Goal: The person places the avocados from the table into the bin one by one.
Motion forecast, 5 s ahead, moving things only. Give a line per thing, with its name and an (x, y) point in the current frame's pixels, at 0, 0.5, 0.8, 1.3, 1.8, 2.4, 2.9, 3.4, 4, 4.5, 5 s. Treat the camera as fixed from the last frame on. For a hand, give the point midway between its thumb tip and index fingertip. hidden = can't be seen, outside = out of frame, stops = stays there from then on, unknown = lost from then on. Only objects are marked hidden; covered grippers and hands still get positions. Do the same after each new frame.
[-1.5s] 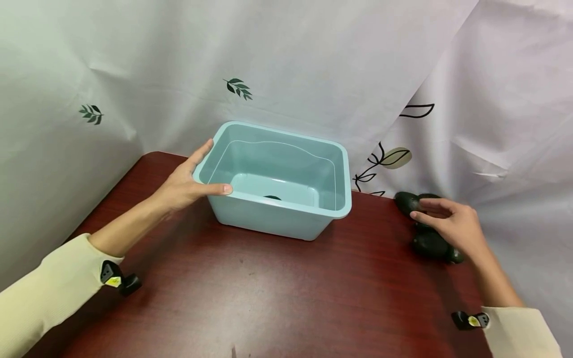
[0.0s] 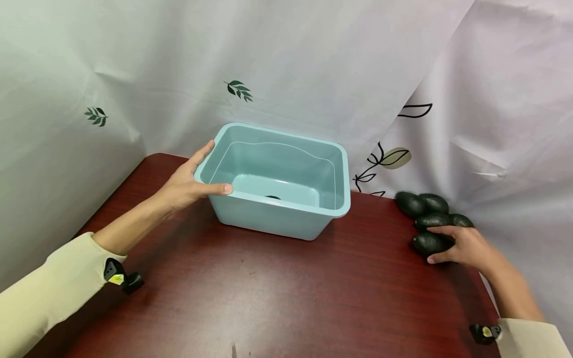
dark green avocado: (429, 244) (418, 239) (406, 234) (387, 224) (384, 209) (387, 191) (386, 180) (383, 170) (381, 162) (377, 157) (375, 154)
right hand: (427, 246) (415, 241) (405, 236) (385, 225) (381, 210) (383, 193) (382, 182) (381, 171) (377, 165) (374, 160) (370, 157)

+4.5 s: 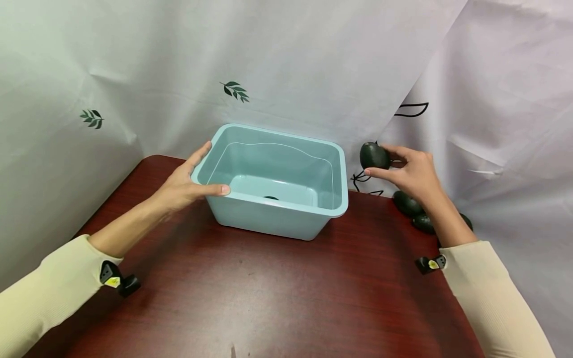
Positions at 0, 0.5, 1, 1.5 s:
dark green avocado: (374, 156) (372, 153) (368, 147) (363, 143)
right hand: (371, 160) (367, 156) (363, 150) (357, 145)

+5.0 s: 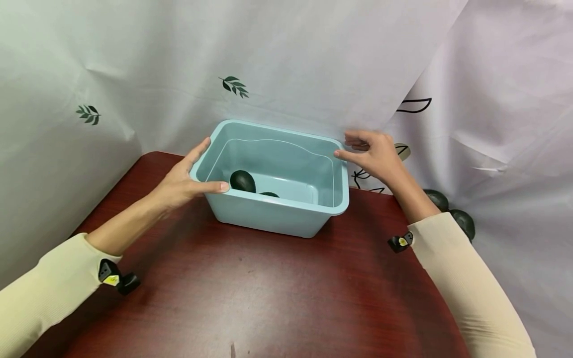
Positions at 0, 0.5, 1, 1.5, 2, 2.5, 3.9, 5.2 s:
right hand: (337, 143) (346, 146) (354, 153) (364, 163) (378, 171) (392, 175) (409, 191) (394, 197)

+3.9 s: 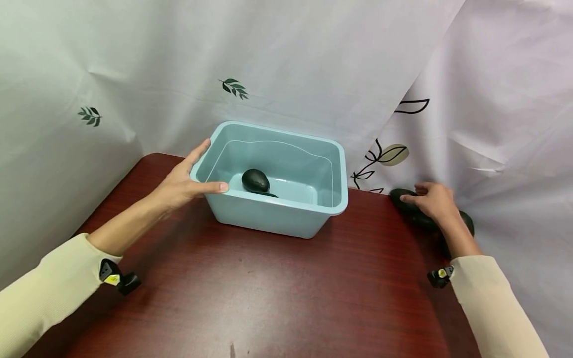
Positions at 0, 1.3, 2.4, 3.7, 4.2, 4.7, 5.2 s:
dark green avocado: (405, 200) (392, 199) (390, 181) (374, 159) (370, 152) (368, 148) (360, 143)
right hand: (408, 191) (393, 198) (392, 182) (375, 160) (370, 153) (369, 149) (362, 144)

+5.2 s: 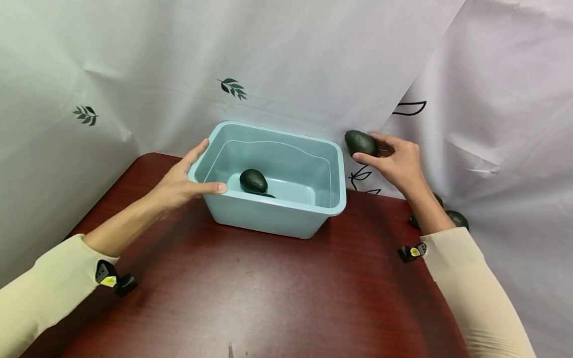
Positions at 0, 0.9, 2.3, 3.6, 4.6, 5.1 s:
dark green avocado: (361, 144) (347, 140) (276, 192) stops
right hand: (360, 145) (346, 141) (326, 144) (352, 154) (376, 169) (391, 176)

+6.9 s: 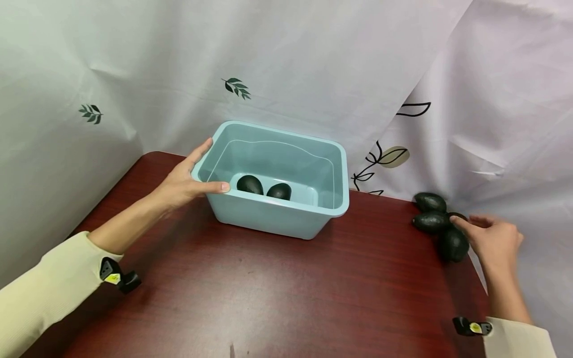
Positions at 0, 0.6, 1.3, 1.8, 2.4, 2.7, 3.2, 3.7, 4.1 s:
dark green avocado: (453, 245) (454, 249) (454, 247) (463, 238) (468, 224) (466, 214) (459, 204) (448, 197) (439, 189)
right hand: (464, 220) (459, 240) (456, 253) (468, 237) (475, 225) (472, 213) (461, 203) (448, 195) (438, 187)

